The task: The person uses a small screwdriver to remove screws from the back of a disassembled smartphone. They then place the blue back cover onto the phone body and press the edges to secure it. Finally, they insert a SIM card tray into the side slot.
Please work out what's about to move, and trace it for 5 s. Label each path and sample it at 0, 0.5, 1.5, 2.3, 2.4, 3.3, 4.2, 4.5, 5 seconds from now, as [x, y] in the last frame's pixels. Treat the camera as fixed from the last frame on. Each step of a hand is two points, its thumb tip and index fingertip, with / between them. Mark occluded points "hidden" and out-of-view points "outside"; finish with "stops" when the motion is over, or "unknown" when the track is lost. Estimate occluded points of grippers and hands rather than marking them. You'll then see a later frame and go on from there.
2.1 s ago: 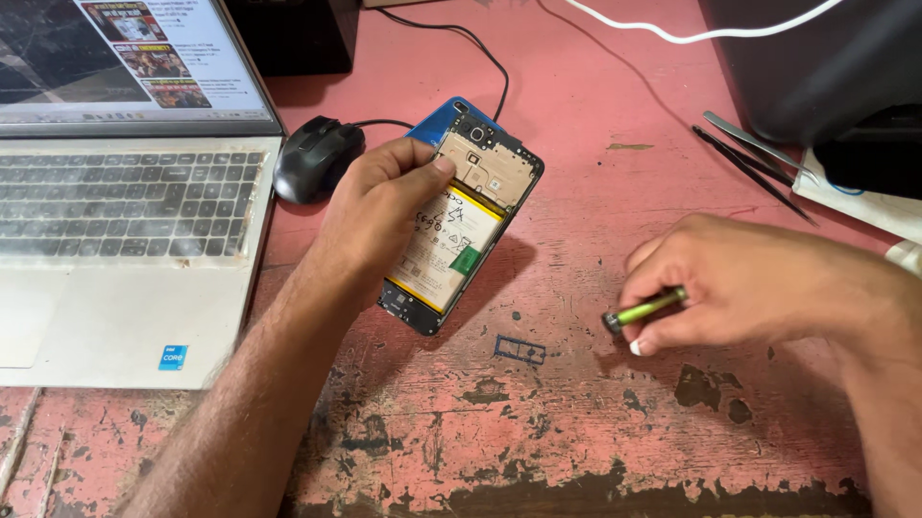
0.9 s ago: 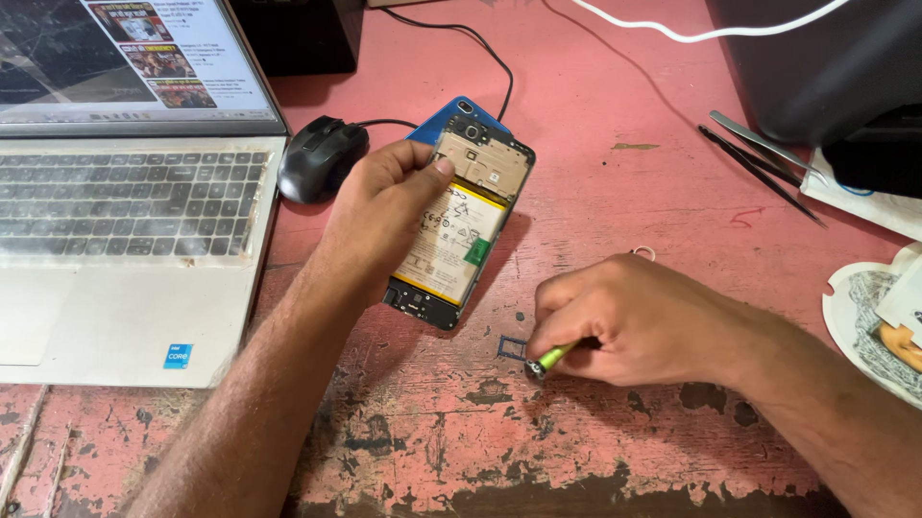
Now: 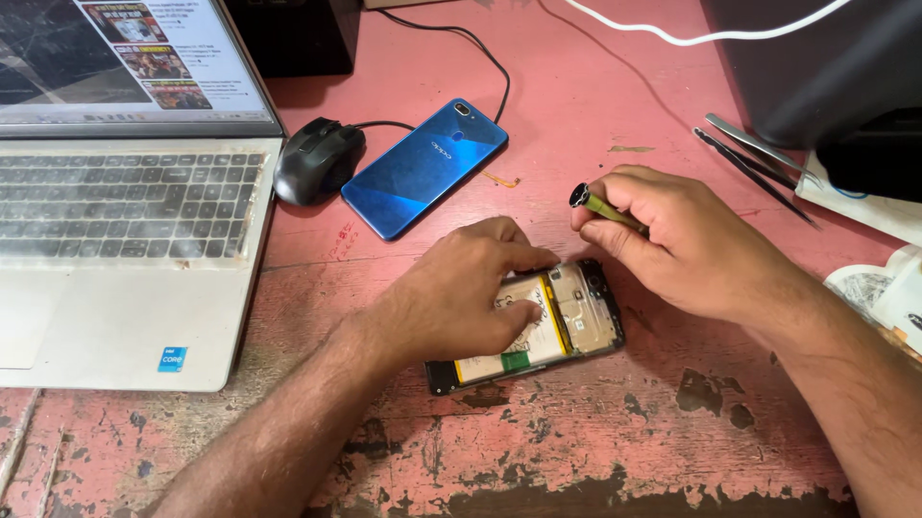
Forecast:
small green screwdriver: [611, 211] [602, 223] [674, 156] [640, 173] [627, 188] [593, 202] [584, 211] [586, 219] [581, 222]
left hand: [523, 314]/[551, 262] [551, 246]/[556, 234] [574, 267]/[575, 262] [561, 246]/[554, 235] [563, 264]/[554, 254] [550, 276]/[556, 265] [501, 223]/[530, 221] [503, 226]/[531, 220] [510, 231]/[535, 219]
right hand: [589, 230]/[588, 226] [571, 240]/[573, 234] [631, 176]/[708, 55] [618, 207]/[647, 111] [590, 214]/[613, 116] [568, 240]/[577, 145] [564, 227]/[563, 157] [580, 237]/[574, 151] [576, 249]/[571, 145]

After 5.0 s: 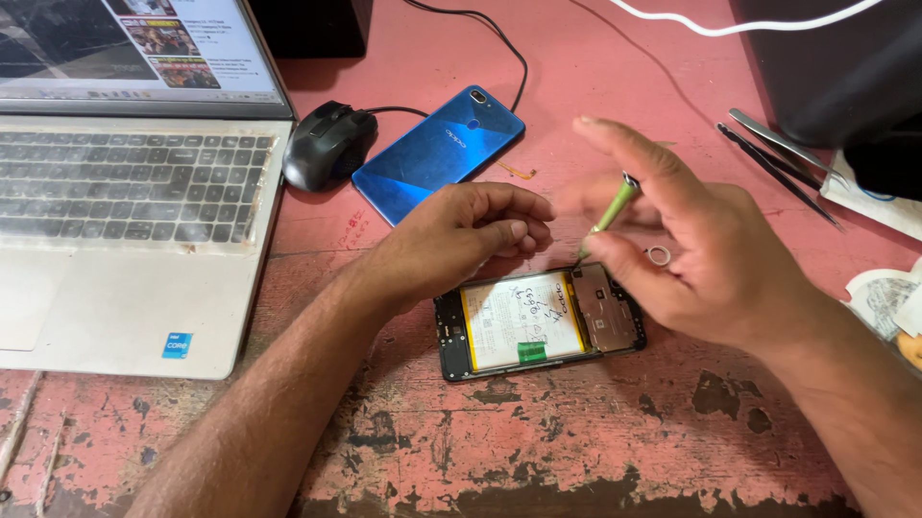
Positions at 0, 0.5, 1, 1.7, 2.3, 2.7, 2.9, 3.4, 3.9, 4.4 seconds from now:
opened smartphone body: [540, 321] [540, 321] [540, 321] [540, 321] [540, 321] [540, 321] [540, 321] [540, 321] [540, 321] [557, 313]
blue phone back cover: [438, 154] [438, 154] [438, 154] [455, 149] [570, 190] [521, 216] [561, 230] [536, 249] [539, 311] [615, 389]
small green screwdriver: [608, 217] [619, 218] [631, 222] [639, 214] [676, 187] [688, 194] [684, 186] stops
left hand: [525, 225]/[551, 213] [532, 233]/[547, 216] [534, 236]/[546, 216] [469, 197]/[414, 105] [507, 228]/[528, 162] [489, 215]/[527, 206] [509, 248]/[536, 223] [499, 300]/[526, 204] [537, 333]/[544, 233] [562, 387]/[505, 288]
right hand: [596, 246]/[597, 136] [598, 239]/[595, 131] [597, 248]/[584, 147] [589, 231]/[596, 139] [649, 196]/[671, 173] [631, 208]/[613, 163] [606, 236]/[596, 214] [630, 218]/[627, 219] [624, 297]/[620, 276] [686, 320]/[661, 307]

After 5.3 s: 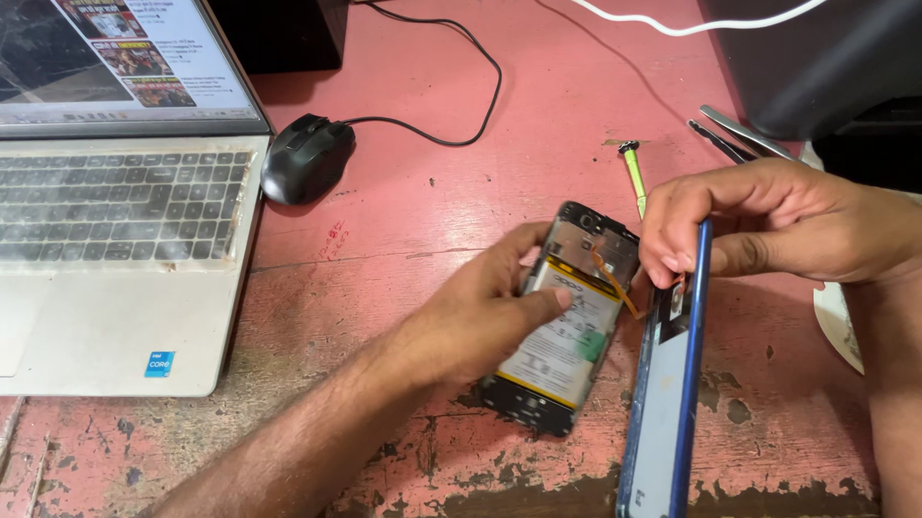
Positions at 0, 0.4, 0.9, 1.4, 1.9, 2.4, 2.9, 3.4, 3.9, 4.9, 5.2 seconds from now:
opened smartphone body: [562, 319] [572, 328] [566, 322] [564, 319] [566, 318] [568, 316] [572, 309] [567, 314] [574, 318] [589, 318] [574, 325]
blue phone back cover: [667, 374] [633, 374] [615, 370] [613, 394] [616, 390] [619, 380] [618, 381] [616, 395] [663, 360] [674, 371] [643, 355]
left hand: [569, 294]/[568, 241] [570, 284]/[578, 263] [565, 258]/[583, 264] [554, 258]/[579, 259] [565, 261]/[588, 253] [566, 251]/[585, 254] [568, 253]/[600, 247] [566, 244]/[587, 248] [567, 249]/[591, 253] [585, 262]/[599, 259] [570, 253]/[584, 273]
right hand: [709, 272]/[701, 281] [686, 277]/[677, 284] [682, 282]/[666, 284] [705, 319]/[684, 309] [695, 312]/[675, 303] [703, 299]/[687, 294] [709, 294]/[692, 286] [705, 304]/[690, 300] [731, 278]/[733, 274] [759, 305]/[745, 294] [706, 280]/[690, 273]

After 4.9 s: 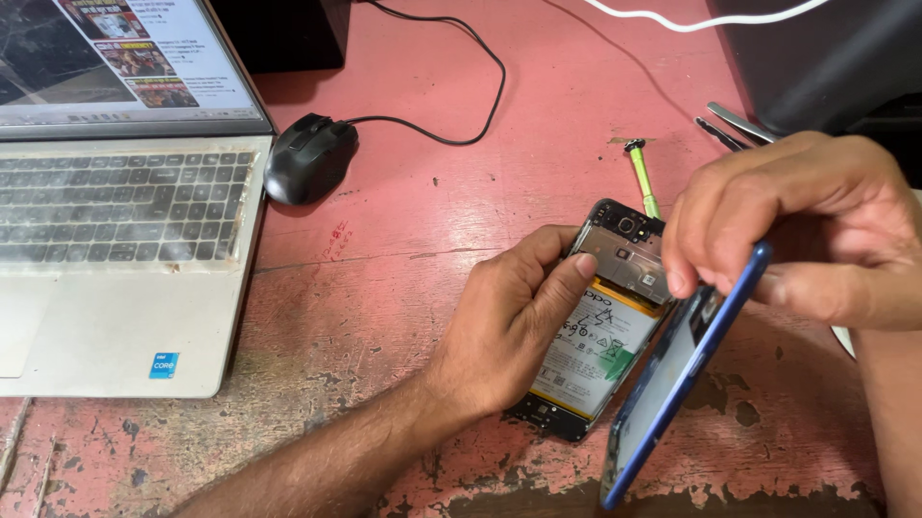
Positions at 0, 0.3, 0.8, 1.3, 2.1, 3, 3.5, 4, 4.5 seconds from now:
opened smartphone body: [591, 319] [576, 326] [555, 304] [552, 312] [577, 276] [581, 282] [572, 286] [573, 284] [567, 278]
blue phone back cover: [677, 374] [646, 357] [609, 294] [589, 274] [625, 229] [632, 221] [624, 226] [620, 231] [610, 242]
left hand: [586, 263]/[601, 259] [570, 253]/[585, 273] [536, 240]/[556, 257] [513, 243]/[528, 245] [538, 232]/[566, 202] [541, 238]/[577, 217] [535, 235]/[568, 225] [528, 238]/[566, 229] [515, 229]/[555, 192]
right hand: [765, 306]/[750, 295] [710, 281]/[694, 273] [611, 210]/[573, 167] [541, 303]/[559, 180] [579, 248]/[588, 114] [584, 247]/[597, 105] [576, 256]/[594, 109] [572, 255]/[595, 107] [566, 261]/[594, 121]

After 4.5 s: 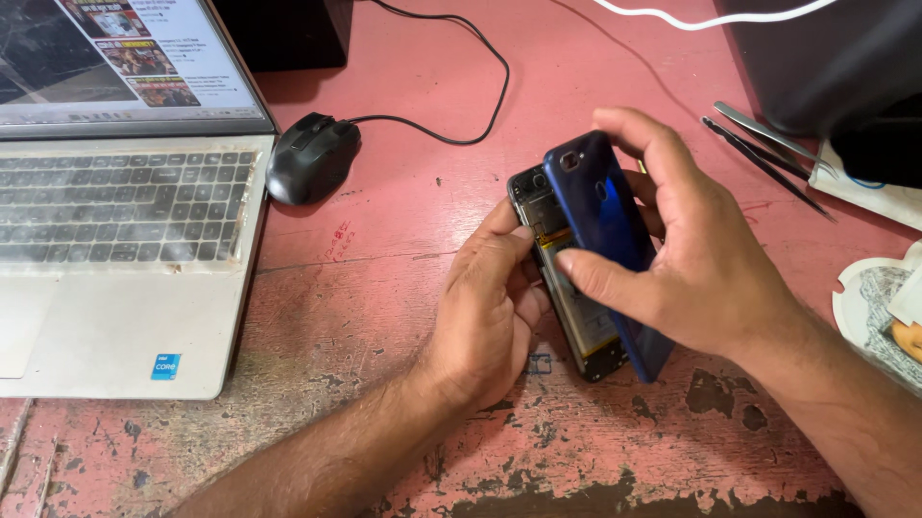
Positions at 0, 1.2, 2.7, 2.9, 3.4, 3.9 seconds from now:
opened smartphone body: [569, 281] [610, 262] [542, 185] [534, 178] [534, 178] [547, 167]
blue phone back cover: [614, 245] [622, 235] [548, 130] [540, 122] [536, 125] [547, 112]
left hand: [516, 231]/[557, 193] [525, 204]/[540, 169] [499, 187]/[477, 130] [489, 176]/[467, 127] [491, 180]/[469, 129] [470, 164]/[488, 151]
right hand: [568, 264]/[597, 121] [620, 287]/[545, 216] [637, 171]/[621, 131] [620, 261]/[634, 87] [610, 247]/[624, 109] [624, 225]/[633, 98]

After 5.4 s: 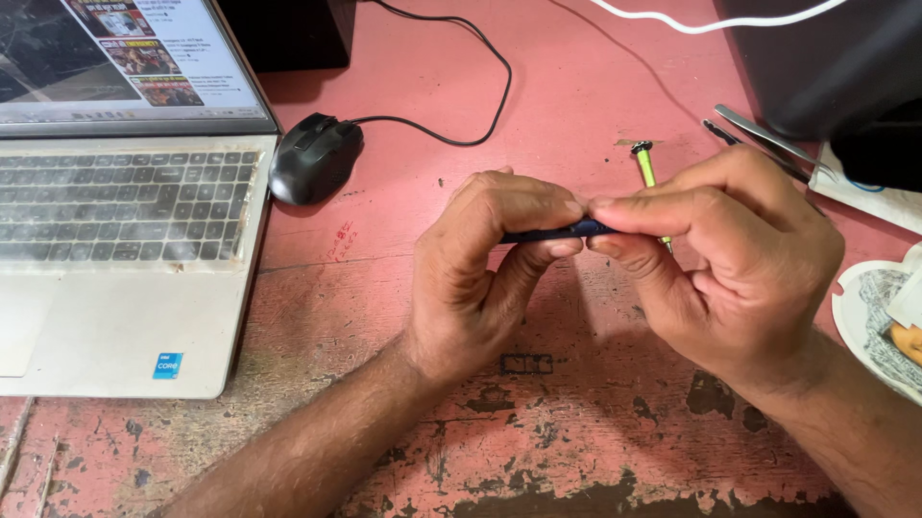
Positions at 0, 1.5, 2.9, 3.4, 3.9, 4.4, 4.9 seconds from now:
opened smartphone body: [565, 237] [576, 223] [574, 207] [560, 192] [573, 176] [507, 136] [556, 171]
blue phone back cover: [565, 229] [576, 215] [567, 188] [560, 153] [610, 82] [440, 107] [554, 145]
left hand: [573, 252]/[559, 229] [561, 228]/[557, 202] [540, 207]/[520, 173] [523, 180]/[526, 154] [517, 180]/[525, 144] [506, 178]/[503, 153] [489, 191]/[511, 154]
right hand: [598, 235]/[613, 208] [573, 229]/[598, 210] [611, 193]/[635, 178] [613, 182]/[629, 175] [587, 218]/[589, 208] [575, 222]/[601, 171] [549, 411]/[555, 402]

